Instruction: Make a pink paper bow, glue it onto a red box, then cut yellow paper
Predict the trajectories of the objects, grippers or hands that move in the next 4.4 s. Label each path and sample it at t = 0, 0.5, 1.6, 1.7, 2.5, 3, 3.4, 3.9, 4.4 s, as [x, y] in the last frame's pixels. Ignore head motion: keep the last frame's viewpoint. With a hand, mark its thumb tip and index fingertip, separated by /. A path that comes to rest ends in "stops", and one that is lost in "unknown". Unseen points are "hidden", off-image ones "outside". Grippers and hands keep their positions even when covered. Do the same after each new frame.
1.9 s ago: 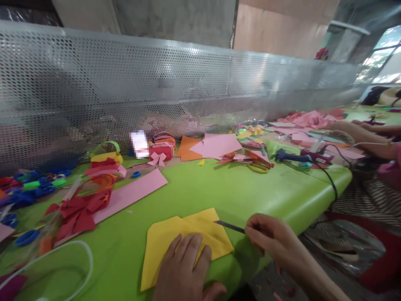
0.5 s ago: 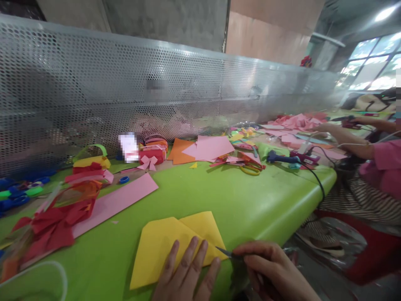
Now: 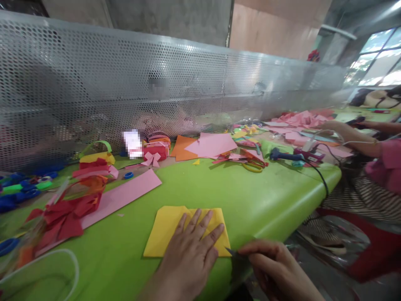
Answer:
folded yellow paper: [182, 227] [180, 224] [175, 237] [170, 237] [196, 235] [205, 234] [204, 232] [202, 236] [201, 236]
thin metal blade: [235, 253] [234, 255] [228, 260] [226, 260] [227, 260] [227, 260] [222, 266] [194, 290] hidden
left hand: [218, 246]/[225, 224] [216, 247]/[226, 227] [212, 241]/[216, 215] [207, 244]/[214, 223] [205, 260]/[209, 250] [194, 263]/[209, 244] [197, 282]/[208, 258] [194, 269]/[208, 261] [189, 274]/[207, 264]
right hand: [246, 255]/[236, 255] [240, 254]/[230, 255] [231, 268]/[224, 267] [234, 265]/[225, 264] unknown

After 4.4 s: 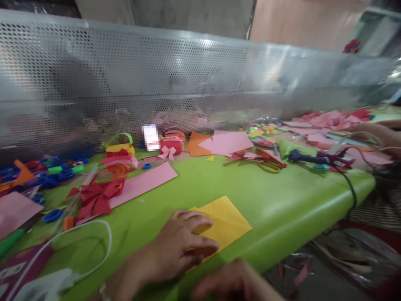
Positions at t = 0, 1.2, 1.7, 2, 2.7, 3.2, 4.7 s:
folded yellow paper: [216, 224] [182, 232] [188, 247] [188, 243] [188, 236] [188, 244] [167, 232]
left hand: [204, 256]/[222, 249] [161, 248]/[172, 244] [176, 271]/[185, 263] [171, 267]/[179, 260] [170, 255]/[174, 248] [172, 267]/[175, 270] [151, 288]/[164, 263]
right hand: [221, 276]/[209, 267] [228, 198]/[218, 191] [211, 255]/[197, 252] [212, 248]/[197, 254] [205, 244]/[210, 256] [212, 254]/[208, 263] [197, 266]/[189, 259]

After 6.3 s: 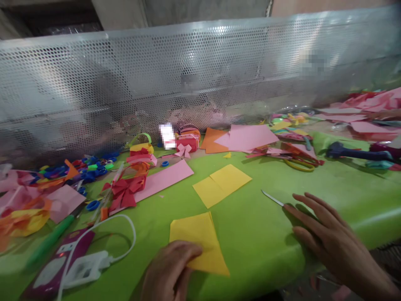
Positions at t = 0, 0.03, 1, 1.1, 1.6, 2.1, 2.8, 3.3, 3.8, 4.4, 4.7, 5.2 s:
folded yellow paper: [199, 240] [202, 245] [214, 257] [215, 259] [216, 248] [217, 242] [217, 235] [213, 240] [209, 246] stops
thin metal blade: [277, 201] [278, 203] [246, 267] [242, 276] [246, 286] [240, 271] [239, 268] [232, 278] [222, 279] [198, 284] [179, 292] [261, 202]
left hand: [188, 265]/[198, 248] [189, 268]/[200, 256] [205, 281]/[214, 278] [203, 286]/[215, 283] [199, 254]/[203, 228] [216, 254]/[224, 247] [224, 260]/[237, 236] unknown
right hand: [294, 227]/[284, 207] [295, 229]/[286, 209] [265, 277]/[260, 286] [262, 285]/[256, 295] [254, 287]/[246, 296] [255, 277]/[238, 270] [259, 278]/[241, 274] [257, 300]/[237, 289] outside/[229, 291] outside outside [274, 213]/[266, 209]

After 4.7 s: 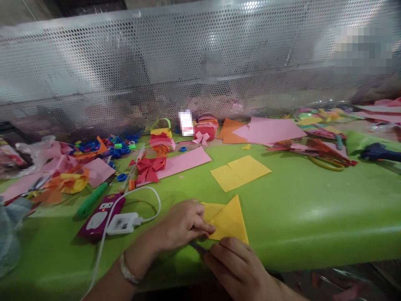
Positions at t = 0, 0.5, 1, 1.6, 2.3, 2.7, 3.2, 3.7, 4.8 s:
folded yellow paper: [226, 222] [226, 220] [220, 213] [226, 211] [213, 204] [224, 188] [198, 151] [191, 153] [188, 155]
thin metal blade: [200, 249] [281, 190] [283, 187] stops
small yellow paper square: hidden hidden hidden [254, 186] [296, 166] stops
left hand: [213, 236]/[215, 235] [216, 251]/[217, 234] [207, 226]/[213, 228] [202, 211]/[201, 211] [203, 203]/[199, 203] [247, 204]/[239, 212] [212, 160]/[213, 157] [208, 164]/[206, 159] [205, 162]/[205, 160]
right hand: [215, 269]/[206, 266] [296, 200]/[286, 197] [245, 231]/[237, 218] [271, 181]/[275, 192] [232, 216]/[239, 228] [242, 212]/[250, 226] [289, 146]/[291, 142] unknown

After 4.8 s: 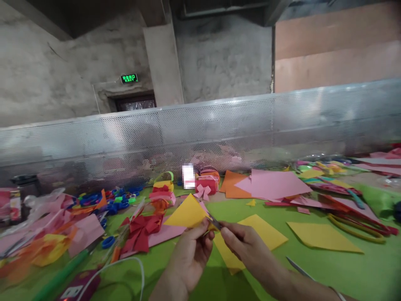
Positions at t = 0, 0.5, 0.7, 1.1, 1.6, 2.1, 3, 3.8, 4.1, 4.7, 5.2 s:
folded yellow paper: [188, 213] [189, 214] [188, 214] [187, 215] [188, 216] [188, 214] [196, 217] [196, 219] [199, 219] [201, 223] [203, 223]
left hand: [207, 223]/[206, 221] [209, 223]/[205, 222] [211, 223]/[205, 222] [210, 223]/[206, 222] [210, 223]/[207, 222] [208, 223]/[204, 221] [221, 228]/[212, 230] [223, 228]/[213, 231] [224, 230]/[216, 232] [225, 232]/[219, 235] [228, 234]/[222, 237]
right hand: [217, 227]/[214, 239] [217, 229]/[214, 242] [217, 228]/[211, 240] [219, 230]/[211, 238] [218, 229]/[219, 247] [218, 227]/[219, 244] [219, 226]/[215, 243] [219, 225]/[228, 248] [220, 223]/[223, 243] [220, 222]/[226, 243] [220, 222]/[227, 243]

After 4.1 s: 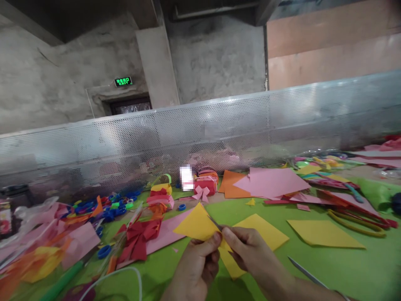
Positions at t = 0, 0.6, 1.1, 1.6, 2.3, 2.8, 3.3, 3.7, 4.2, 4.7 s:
folded yellow paper: [197, 224] [200, 227] [202, 228] [206, 230] [207, 231] [208, 233] [211, 233] [223, 241] [210, 251] [209, 244]
small scissors: [220, 227] [221, 228] [221, 226] [222, 225] [223, 224] [223, 224] [228, 209] [235, 215] [225, 230] [232, 222]
left hand: [224, 234]/[216, 237] [225, 236]/[219, 239] [228, 238]/[222, 241] [231, 240]/[223, 243] [232, 241]/[226, 244] [233, 244]/[228, 245] [237, 245]/[230, 246] [233, 242]/[230, 236] [202, 215]/[205, 219] [210, 224]/[212, 221]
right hand: [219, 227]/[224, 248] [220, 226]/[227, 248] [219, 226]/[228, 247] [221, 224]/[223, 245] [221, 223]/[217, 240] [221, 223]/[217, 238] [227, 211]/[232, 229] [223, 224]/[230, 231] [226, 239]/[233, 247] [225, 233]/[237, 243]

